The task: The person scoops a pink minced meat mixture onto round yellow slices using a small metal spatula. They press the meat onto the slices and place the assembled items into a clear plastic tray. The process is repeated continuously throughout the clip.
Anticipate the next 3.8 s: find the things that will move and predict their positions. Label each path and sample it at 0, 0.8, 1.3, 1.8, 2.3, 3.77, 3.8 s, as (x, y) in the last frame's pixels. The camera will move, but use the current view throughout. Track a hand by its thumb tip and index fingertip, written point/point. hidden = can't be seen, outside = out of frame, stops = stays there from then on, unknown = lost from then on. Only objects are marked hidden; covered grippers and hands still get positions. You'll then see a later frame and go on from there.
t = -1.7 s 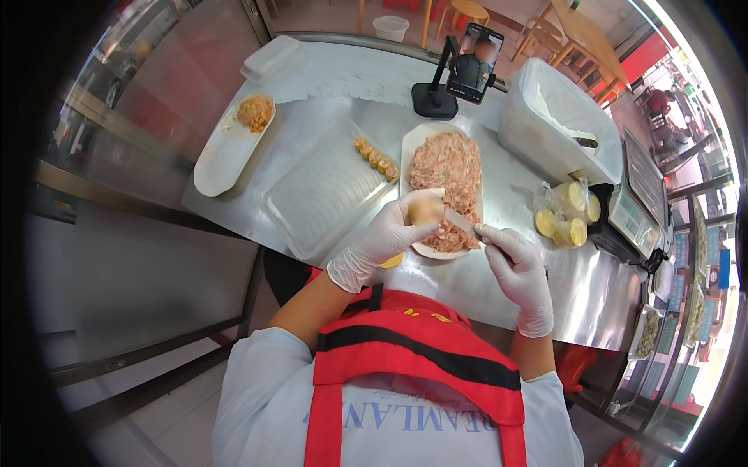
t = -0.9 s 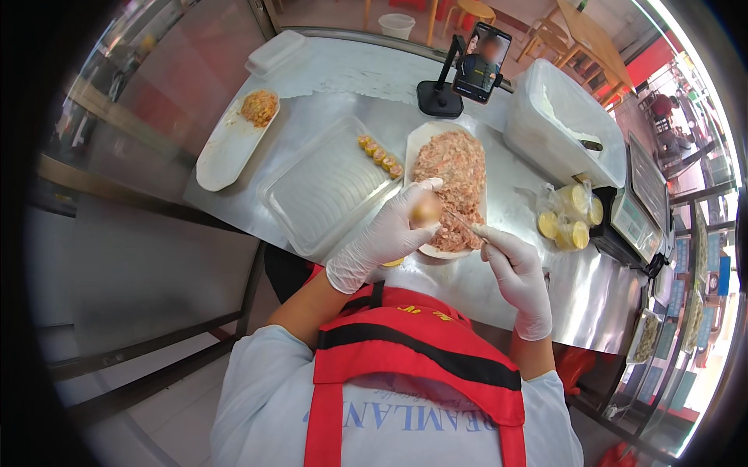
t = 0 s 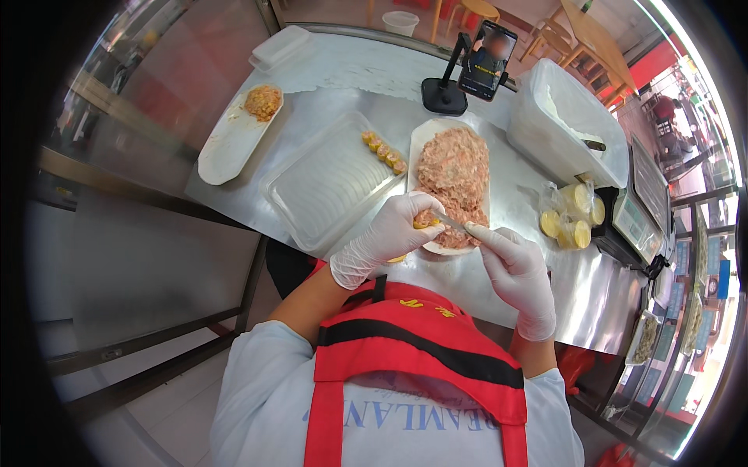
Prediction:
small metal spatula: (458, 226) (473, 212) (457, 231) (450, 236) (453, 234) (474, 225) (481, 223)
yellow wrapper with meat filling: (425, 218) (415, 199) (411, 212) (417, 214) (417, 219) (440, 226) (440, 226)
left hand: (439, 229)/(438, 219) (438, 213)/(434, 187) (436, 225)/(435, 210) (438, 230)/(430, 218) (426, 239)/(428, 218) (447, 248)/(459, 226) (447, 247)/(458, 225)
right hand: (484, 250)/(471, 230) (486, 241)/(478, 221) (472, 250)/(466, 232) (475, 251)/(465, 236) (481, 248)/(470, 237) (456, 241)/(457, 239) (456, 240)/(457, 239)

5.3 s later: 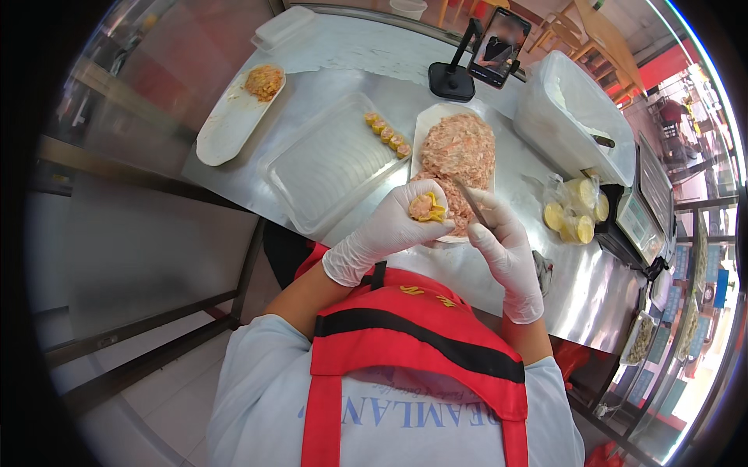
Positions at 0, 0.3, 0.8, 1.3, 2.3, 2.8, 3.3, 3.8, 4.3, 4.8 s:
small metal spatula: (475, 208) (471, 210) (468, 228) (482, 217) (471, 229) (466, 223) (453, 221) (459, 214) (445, 216) (481, 213)
yellow wrapper with meat filling: (427, 208) (422, 208) (416, 218) (426, 208) (405, 219) (415, 209) (417, 211) (418, 203) (414, 212) (424, 200)
left hand: (452, 230)/(446, 214) (454, 220)/(458, 211) (446, 246)/(438, 234) (455, 233)/(459, 204) (432, 251)/(423, 229) (439, 223)/(435, 208) (432, 222)/(430, 209) (434, 218)/(441, 191) (442, 223)/(430, 214) (441, 217)/(447, 192)
right hand: (470, 227)/(464, 203) (484, 231)/(482, 206) (497, 239)/(484, 224) (498, 236)/(494, 213) (493, 239)/(484, 226) (482, 243)/(476, 219) (481, 237)/(465, 221) (480, 235)/(472, 211) (474, 236)/(462, 214) (495, 234)/(485, 217)

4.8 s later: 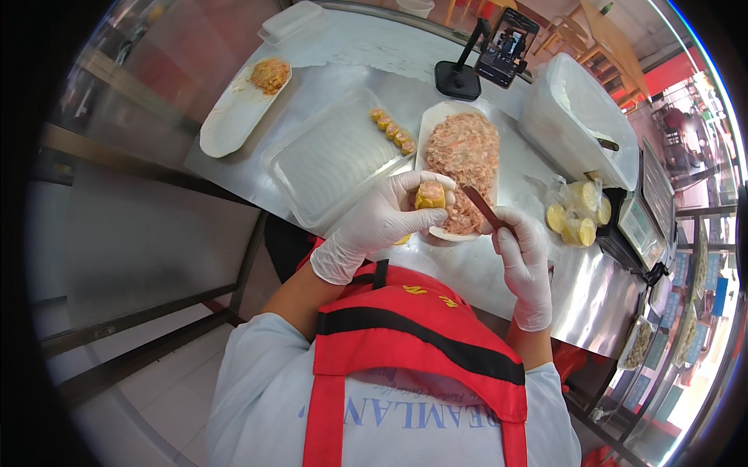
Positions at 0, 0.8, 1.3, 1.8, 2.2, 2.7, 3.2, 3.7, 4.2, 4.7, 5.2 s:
small metal spatula: (486, 211) (461, 218) (475, 218) (477, 220) (490, 221) (442, 207) (430, 214) (465, 232) (476, 236) (473, 232) (480, 231)
yellow wrapper with meat filling: (430, 196) (425, 202) (423, 208) (419, 212) (372, 175) (390, 185) (388, 193) (347, 128) (361, 107) (372, 102) (372, 104)
left hand: (446, 214)/(453, 189) (449, 217)/(440, 208) (449, 224)/(439, 216) (440, 227)/(427, 221) (376, 177)/(388, 164) (413, 201)/(415, 183) (404, 210)/(400, 205) (355, 133)/(354, 126) (363, 118)/(362, 106) (368, 116)/(371, 102) (365, 118)/(370, 103)
right hand: (499, 232)/(490, 215) (494, 240)/(474, 217) (503, 237)/(487, 215) (502, 236)/(488, 218) (500, 241)/(495, 219) (460, 225)/(448, 203) (452, 227)/(440, 210) (477, 248)/(469, 229) (487, 250)/(479, 233) (483, 246)/(477, 230) (491, 244)/(485, 228)

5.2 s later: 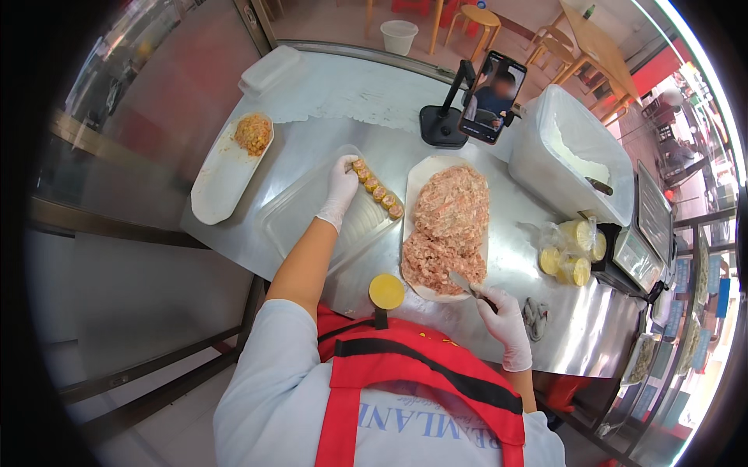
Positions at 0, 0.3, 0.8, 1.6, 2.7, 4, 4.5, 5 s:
small metal spatula: (471, 291) (471, 298) (448, 303) (465, 313) (476, 272) (430, 300) (439, 300) (448, 304)
yellow wrapper with meat filling: hidden hidden (397, 286) (394, 283) (411, 294) (417, 290) (423, 293) (416, 294)
left hand: (353, 173)/(357, 157) (347, 173)/(345, 156) (394, 304)/(392, 290) (393, 297)/(389, 292) (406, 281)/(412, 276) (413, 272)/(421, 273) (417, 276)/(425, 275) (409, 277)/(420, 276)
right hand: (482, 303)/(476, 287) (483, 314)/(477, 299) (457, 317)/(453, 303) (469, 325)/(467, 309) (479, 287)/(476, 271) (437, 315)/(433, 300) (451, 310)/(442, 296) (454, 314)/(448, 300)

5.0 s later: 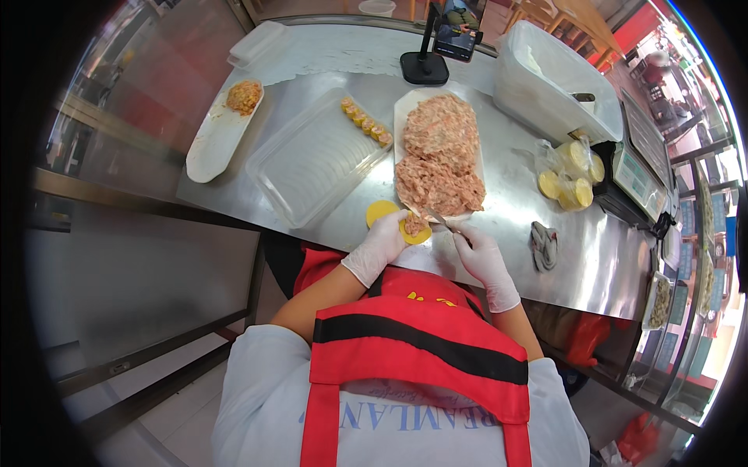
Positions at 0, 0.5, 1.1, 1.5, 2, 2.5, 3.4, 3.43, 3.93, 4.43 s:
small metal spatula: (449, 226) (437, 231) (441, 230) (440, 235) (441, 230) (441, 223) (462, 217) (464, 216) (445, 219) (435, 234)
yellow wrapper with meat filling: (415, 228) (418, 220) (418, 219) (427, 229) (436, 233) (433, 225) (411, 217) (407, 217) (421, 228) (417, 226)
left hand: (406, 209)/(417, 209) (405, 201)/(421, 198) (429, 228)/(424, 209) (436, 246)/(439, 224) (446, 255)/(466, 213) (438, 237)/(434, 225) (428, 237)/(418, 227) (426, 239)/(415, 230) (436, 238)/(428, 244) (438, 238)/(430, 232)
right hand: (457, 236)/(448, 223) (453, 246)/(443, 234) (461, 247)/(450, 235) (465, 250)/(456, 242) (471, 242)/(472, 241) (474, 237)/(468, 232) (505, 230)/(489, 219) (503, 230)/(488, 218) (462, 230)/(454, 221) (456, 247)/(443, 234)

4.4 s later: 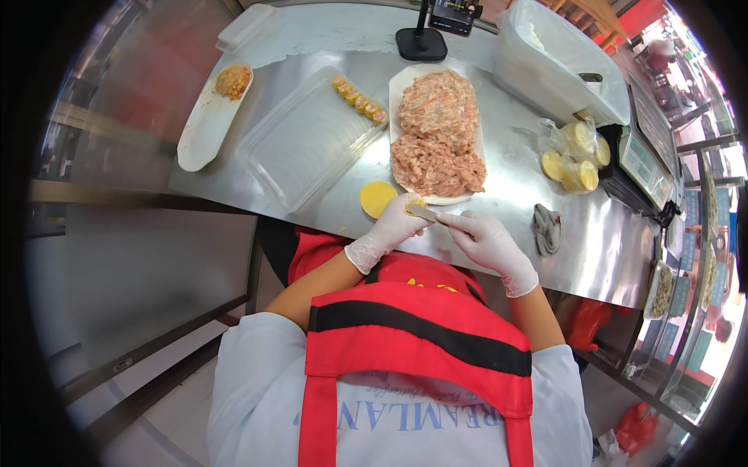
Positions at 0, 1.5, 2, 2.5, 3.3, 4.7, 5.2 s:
small metal spatula: (432, 217) (454, 202) (464, 194) (439, 200) (429, 214) (492, 195) (443, 194)
yellow wrapper with meat filling: (414, 208) (414, 191) (404, 195) (410, 210) (409, 199) (417, 180) (414, 181)
left hand: (437, 221)/(428, 214) (432, 193)/(427, 182) (422, 205)/(416, 200) (421, 221)/(410, 221) (429, 211)/(422, 204) (445, 192)/(442, 170) (445, 198)/(428, 187)
right hand: (455, 231)/(441, 217) (481, 226)/(466, 207) (482, 214)/(469, 200) (450, 215)/(445, 204) (454, 230)/(441, 216) (497, 221)/(495, 186) (476, 210)/(458, 192)

